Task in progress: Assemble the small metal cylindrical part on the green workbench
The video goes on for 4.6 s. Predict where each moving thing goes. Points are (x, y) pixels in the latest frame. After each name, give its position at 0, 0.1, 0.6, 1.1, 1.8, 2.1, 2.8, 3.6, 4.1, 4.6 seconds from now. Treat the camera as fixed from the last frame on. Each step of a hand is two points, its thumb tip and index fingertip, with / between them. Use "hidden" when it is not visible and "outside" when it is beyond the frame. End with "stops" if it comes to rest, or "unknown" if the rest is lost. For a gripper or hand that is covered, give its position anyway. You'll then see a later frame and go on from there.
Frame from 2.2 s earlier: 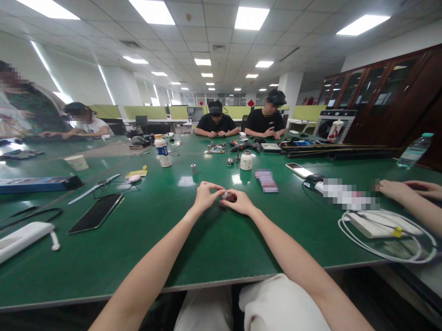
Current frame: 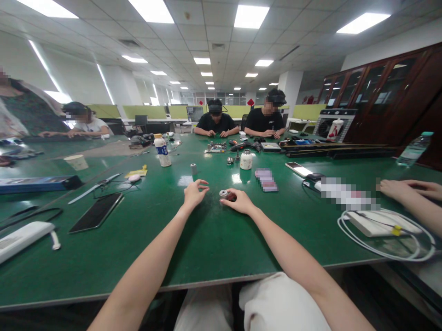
left hand: (208, 189)/(208, 185) (205, 193)/(206, 188) (216, 189)/(213, 184) (224, 191)/(222, 185) (226, 192)/(225, 186) (226, 191)/(221, 187) (209, 194)/(204, 191) (226, 190)/(224, 185) (224, 188)/(222, 184) (206, 193)/(203, 190)

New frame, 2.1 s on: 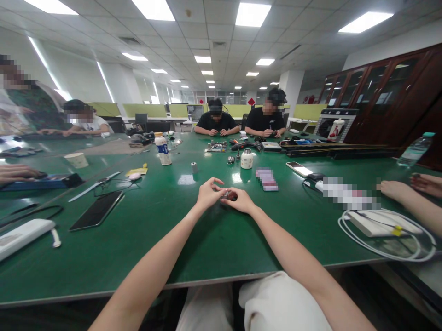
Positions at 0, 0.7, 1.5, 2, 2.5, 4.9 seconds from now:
left hand: (227, 191)/(222, 186) (209, 193)/(204, 190) (227, 189)/(225, 185) (225, 187)/(223, 183) (206, 192)/(204, 189) unknown

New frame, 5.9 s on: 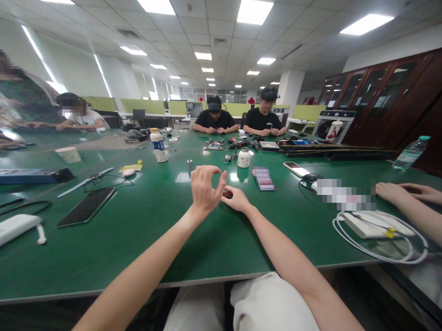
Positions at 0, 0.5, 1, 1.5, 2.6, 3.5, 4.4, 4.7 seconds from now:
left hand: (220, 178)/(217, 175) (220, 189)/(221, 189) (200, 188)/(198, 189) (218, 187)/(220, 187) (203, 184)/(202, 184) (219, 188)/(222, 188) (224, 199)/(221, 198) (224, 200)/(221, 198)
right hand: (217, 199)/(219, 193) (217, 199)/(218, 192) (216, 199)/(218, 193) (217, 199)/(218, 192) (215, 199)/(217, 192) (217, 199)/(218, 192) (228, 181)/(228, 178) (219, 190)/(220, 184)

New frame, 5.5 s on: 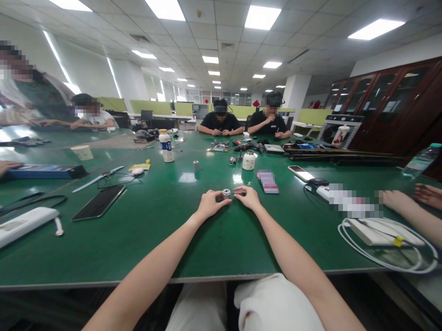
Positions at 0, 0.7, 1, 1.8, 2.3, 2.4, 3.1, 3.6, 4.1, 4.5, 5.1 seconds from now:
right hand: (234, 196)/(233, 191) (226, 189)/(223, 188) (229, 186)/(230, 182) (236, 195)/(235, 193) (226, 191)/(227, 190) (228, 191)/(228, 191) (221, 190)/(224, 194) (220, 188)/(223, 195) (222, 190)/(226, 197) (230, 191)/(232, 198) (227, 191)/(230, 199)

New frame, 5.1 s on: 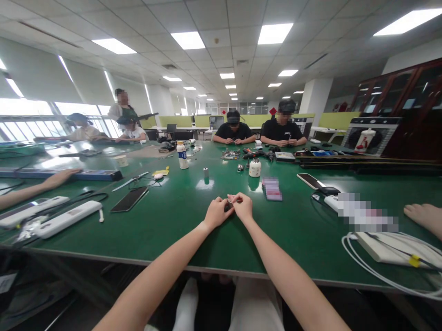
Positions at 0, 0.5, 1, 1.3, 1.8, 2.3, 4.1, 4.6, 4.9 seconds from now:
small metal cylindrical part: (231, 204) (232, 190) (230, 193) stops
left hand: (232, 209)/(229, 206) (234, 195)/(235, 193) (235, 199)/(236, 196) (234, 200)/(235, 195) (233, 200)/(234, 196) (232, 200)/(234, 196) (231, 192)/(233, 191) (230, 190)/(231, 191) (228, 187)/(229, 189)
right hand: (229, 195)/(231, 204) (232, 185)/(234, 191) (229, 188)/(234, 196) (230, 189)/(235, 193) (229, 192)/(227, 188) (228, 190)/(228, 192) unknown

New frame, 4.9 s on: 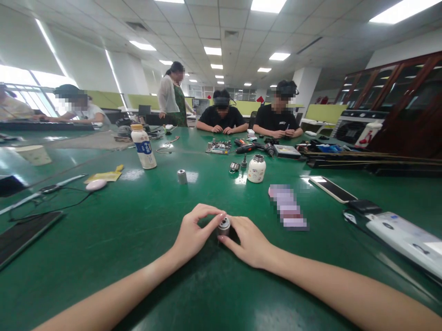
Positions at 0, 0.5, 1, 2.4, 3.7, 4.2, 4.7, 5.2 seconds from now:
left hand: (222, 216)/(224, 216) (215, 219)/(214, 217) (222, 220)/(224, 218) (226, 229)/(233, 222) (231, 218)/(228, 210) (229, 221)/(229, 213) (231, 218)/(227, 207) (231, 219)/(231, 216)

